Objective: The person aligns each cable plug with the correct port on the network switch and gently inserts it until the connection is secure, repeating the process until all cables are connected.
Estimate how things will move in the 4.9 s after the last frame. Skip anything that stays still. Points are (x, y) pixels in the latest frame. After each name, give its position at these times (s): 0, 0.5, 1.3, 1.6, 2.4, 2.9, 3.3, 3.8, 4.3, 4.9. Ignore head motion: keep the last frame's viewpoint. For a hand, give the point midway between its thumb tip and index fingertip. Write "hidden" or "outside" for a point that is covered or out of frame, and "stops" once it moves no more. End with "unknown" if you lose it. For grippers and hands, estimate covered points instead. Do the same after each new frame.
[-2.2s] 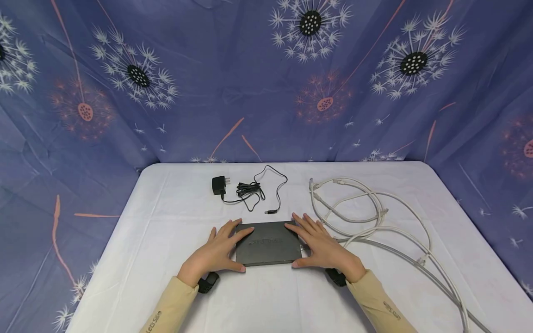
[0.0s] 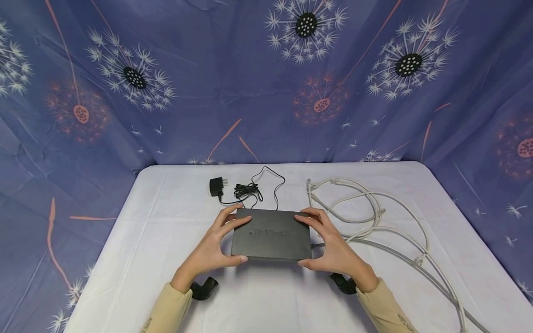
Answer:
dark grey network switch: (271, 235) (269, 230) (265, 224) (263, 223) (264, 215) (264, 217) (257, 217) (252, 220) (248, 222) (248, 225)
left hand: (253, 239) (253, 229) (249, 211) (246, 211) (249, 211) (249, 208) (243, 205) stops
right hand: (301, 240) (301, 240) (296, 237) (295, 236) (288, 233) (280, 237) (277, 243) (269, 254) (267, 260) (273, 257)

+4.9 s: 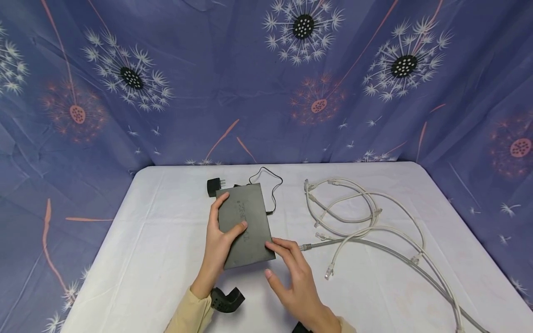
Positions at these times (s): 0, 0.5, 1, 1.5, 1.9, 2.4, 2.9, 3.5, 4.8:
dark grey network switch: (246, 225) (244, 228) (240, 231) (240, 232) (242, 234) (243, 236) (242, 237) (244, 240) (248, 240)
left hand: (242, 208) (240, 210) (238, 213) (239, 215) (241, 217) (242, 219) (242, 220) (243, 223) (248, 222)
right hand: (271, 257) (279, 243) (287, 226) (288, 213) (287, 210) (285, 209) (282, 211) (283, 212) (291, 209)

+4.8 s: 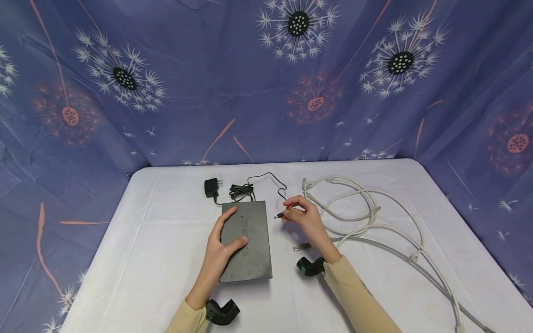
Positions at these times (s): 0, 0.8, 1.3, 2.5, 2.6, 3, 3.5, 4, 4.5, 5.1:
dark grey network switch: (246, 240) (249, 242) (251, 244) (254, 250) stops
left hand: (246, 222) (249, 224) (252, 225) (258, 230) (259, 231) (262, 231) (259, 231) stops
right hand: (288, 209) (290, 210) (290, 210) (290, 212) (290, 213) (289, 212) (286, 212) (291, 210) (307, 206) (313, 215)

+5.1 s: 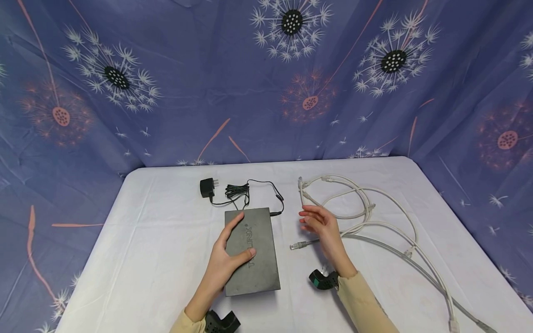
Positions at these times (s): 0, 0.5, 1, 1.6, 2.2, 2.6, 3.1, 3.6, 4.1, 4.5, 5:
grey ethernet cable: (396, 253) (396, 253) (396, 253) (398, 256) (401, 258) (401, 258) (396, 255) (390, 252) (386, 252) (386, 253) (384, 257)
right hand: (309, 214) (310, 226) (307, 233) (310, 231) (309, 230) (309, 226) (304, 225) (297, 225) (294, 225) stops

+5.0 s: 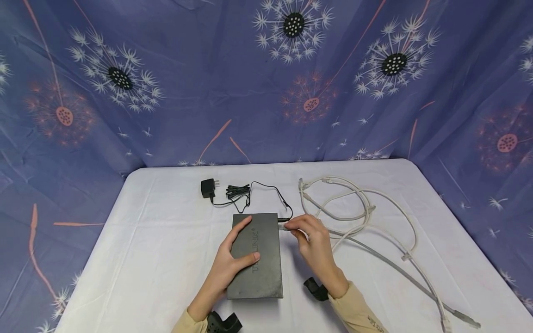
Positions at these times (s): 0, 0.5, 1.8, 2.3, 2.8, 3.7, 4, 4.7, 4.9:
right hand: (291, 229) (292, 230) (294, 231) (295, 231) (297, 232) (317, 230) (325, 234) (335, 243) (334, 249)

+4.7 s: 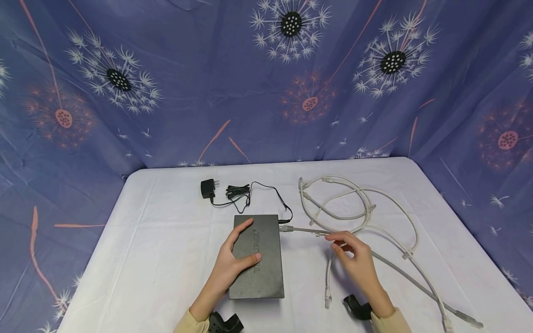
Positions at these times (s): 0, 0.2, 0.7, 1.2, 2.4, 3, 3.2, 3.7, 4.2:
right hand: (335, 243) (334, 248) (330, 259) (325, 266) (321, 260) (319, 256) (319, 256) (319, 256) (318, 251)

